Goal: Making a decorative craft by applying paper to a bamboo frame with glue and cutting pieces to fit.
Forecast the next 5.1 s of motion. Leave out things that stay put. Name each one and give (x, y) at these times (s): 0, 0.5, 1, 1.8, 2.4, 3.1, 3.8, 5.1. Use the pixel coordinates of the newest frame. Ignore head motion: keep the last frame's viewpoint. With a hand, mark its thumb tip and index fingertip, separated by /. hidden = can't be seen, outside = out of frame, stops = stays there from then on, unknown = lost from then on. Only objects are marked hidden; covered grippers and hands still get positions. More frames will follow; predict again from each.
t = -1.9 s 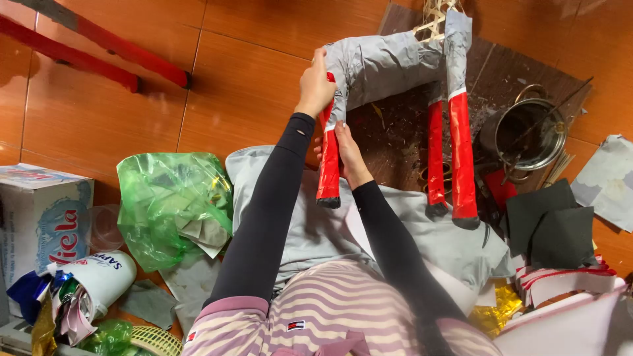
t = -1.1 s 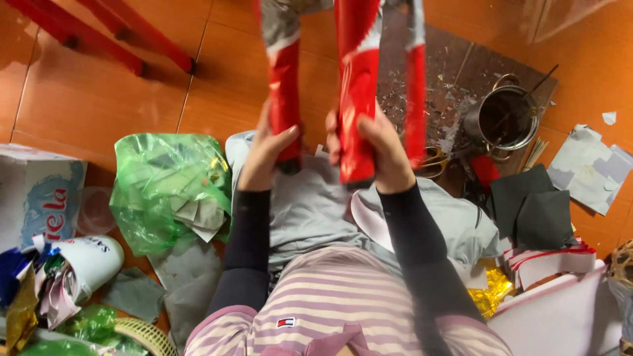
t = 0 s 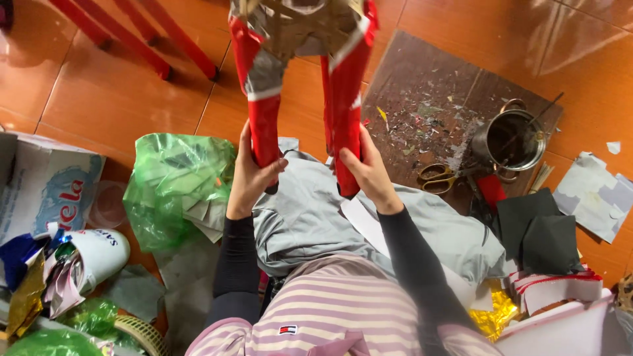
bamboo horse frame with red legs: (307, 49) (299, 53) (291, 62) (282, 81) stops
red paper strip with white back: (374, 229) (374, 229) (374, 229) (398, 249) (396, 229) (409, 221) (389, 224) (372, 166)
left hand: (287, 161)/(257, 118) (275, 138)/(255, 101) (258, 127)/(239, 97) (357, 219)/(372, 198) (321, 174)/(323, 173) (397, 234)/(398, 225) (387, 224)/(389, 210) (366, 179)/(368, 149)
right hand: (342, 151)/(346, 120) (324, 131)/(334, 100) (315, 132)/(332, 93) (378, 215)/(380, 201) (430, 260)/(433, 252) (408, 229)/(407, 227) (402, 221)/(402, 225) (377, 206)/(373, 197)

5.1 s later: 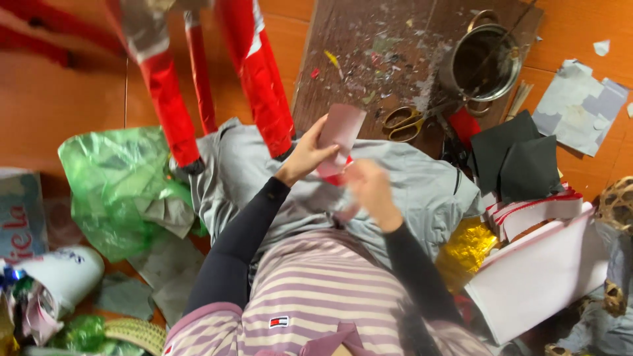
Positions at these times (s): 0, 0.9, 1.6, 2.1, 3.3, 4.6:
red paper strip with white back: (338, 138) (347, 81) (339, 90) (340, 89) (333, 92) (369, 114)
red paper strip with white back: hidden hidden (357, 55) hidden hidden (330, 91)
thin glue brush stick: (487, 61) (497, 72) (457, 83) (354, 69) (365, 161) (467, 101)
left hand: (338, 149)/(334, 114) (333, 129)/(334, 127) (332, 134)/(332, 135) (329, 147)/(334, 142) (321, 133)/(333, 134) (367, 137)/(373, 120)
right hand: (352, 180)/(346, 171) (482, 102)/(493, 97) (448, 110)/(437, 108) (369, 89)/(364, 84) (377, 189)/(373, 174) (422, 134)/(398, 134)

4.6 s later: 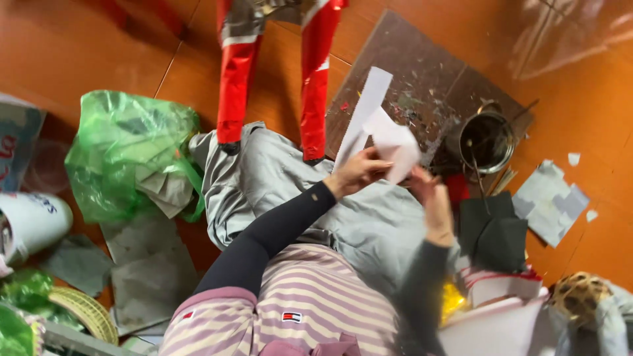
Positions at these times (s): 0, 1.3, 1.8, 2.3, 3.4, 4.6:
bamboo horse frame with red legs: (277, 35) (277, 35) (277, 35) (277, 35) (269, 44) (257, 34)
red paper strip with white back: (394, 143) (254, 15) (245, 6) (252, 4) outside (208, 5)
left hand: (388, 162)/(395, 150) (195, 57)/(198, 58) (148, 5)/(147, 11) outside (225, 3)/outside outside
right hand: (435, 175)/(412, 169) outside/(285, 1) outside/(320, 5) outside/(297, 9) outside/(272, 12) outside

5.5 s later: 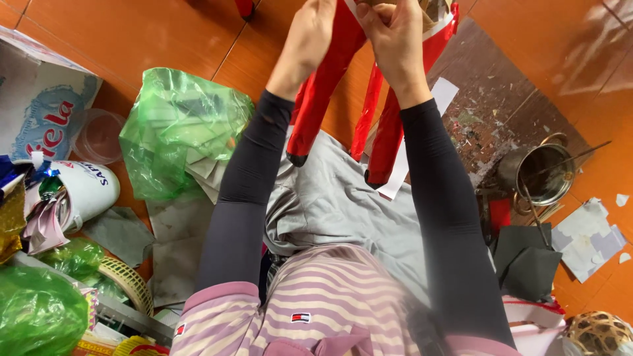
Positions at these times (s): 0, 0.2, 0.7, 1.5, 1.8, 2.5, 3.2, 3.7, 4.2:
bamboo horse frame with red legs: (356, 54) (356, 57) (368, 57) (375, 63) (375, 66) (393, 78) stops
red paper strip with white back: (435, 104) (435, 104) (435, 104) (435, 104) (435, 104) (435, 104) (458, 154) (456, 153) (445, 146)
thin glue brush stick: (534, 213) (534, 213) (534, 213) (534, 213) (534, 213) (534, 213) (545, 210) (491, 165) (463, 133)
left hand: outside outside/(326, 6) (341, 81)/(319, 34) (334, 86)/(312, 44) (324, 140)/(311, 100) (336, 171)/(347, 175) (404, 191)/(395, 180) (401, 192)/(405, 187) (398, 198)/(401, 189)
right hand: (358, 5)/outside (355, 4)/(356, 12) outside/(364, 9) (423, 126)/(442, 103) (371, 180)/(397, 135) (478, 194)/(491, 182) (522, 225)/(540, 219) (491, 190)/(489, 181) (462, 161)/(463, 145)

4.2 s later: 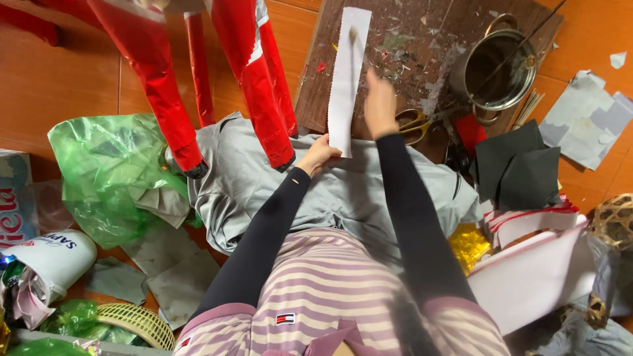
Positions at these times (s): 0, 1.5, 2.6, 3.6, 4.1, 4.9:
bamboo horse frame with red legs: (198, 49) (198, 49) (198, 49) (230, 31) (226, 27) (211, 30)
red paper strip with white back: (347, 81) (377, 130) (264, 121) (207, 87) (214, 98) (258, 45)
thin glue brush stick: (362, 57) (487, 128) stops
left hand: (341, 150)/(342, 138) (318, 126)/(339, 124) (230, 112)/(290, 108) (236, 70)/(255, 62) (213, 65)/(236, 41) (276, 70)/(265, 21)
right hand: (376, 88)/(370, 70) (415, 135)/(416, 124) (307, 116)/(294, 101) (244, 70)/(227, 63) (243, 124)/(255, 88) (263, 80)/(269, 45)

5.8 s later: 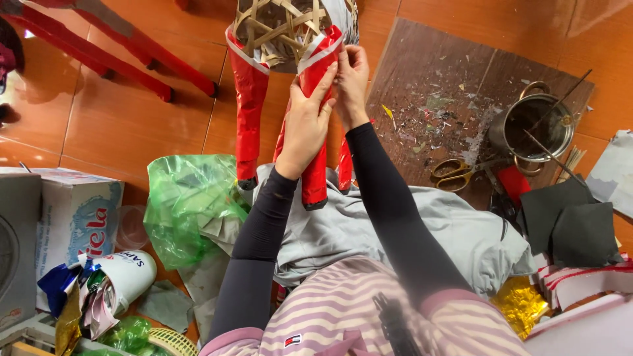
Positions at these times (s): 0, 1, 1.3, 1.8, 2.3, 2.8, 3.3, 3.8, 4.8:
bamboo horse frame with red legs: (292, 64) (289, 65) (296, 63) (297, 68) (303, 80) (296, 74) stops
red paper strip with white back: (321, 61) (324, 64) (322, 70) (322, 73) (335, 81) hidden hidden hidden hidden
red paper strip with white back: hidden hidden hidden hidden hidden hidden (549, 305) (561, 308) (589, 313)
left hand: (333, 100)/(331, 62) (335, 105)/(297, 54) (340, 110)/(290, 76) (340, 136)/(317, 97) (293, 168)/(333, 169) (367, 252)/(365, 264) (384, 210)/(387, 212) (384, 209)/(386, 210) (400, 210)/(404, 212)
right hand: (343, 45)/(340, 50) (352, 21)/(341, 33) (312, 46)/outside (314, 50)/(346, 7) (370, 121)/(362, 117) (503, 249)/(515, 246) (531, 309)/(536, 311) (519, 302)/(548, 311) (613, 336)/(614, 329)

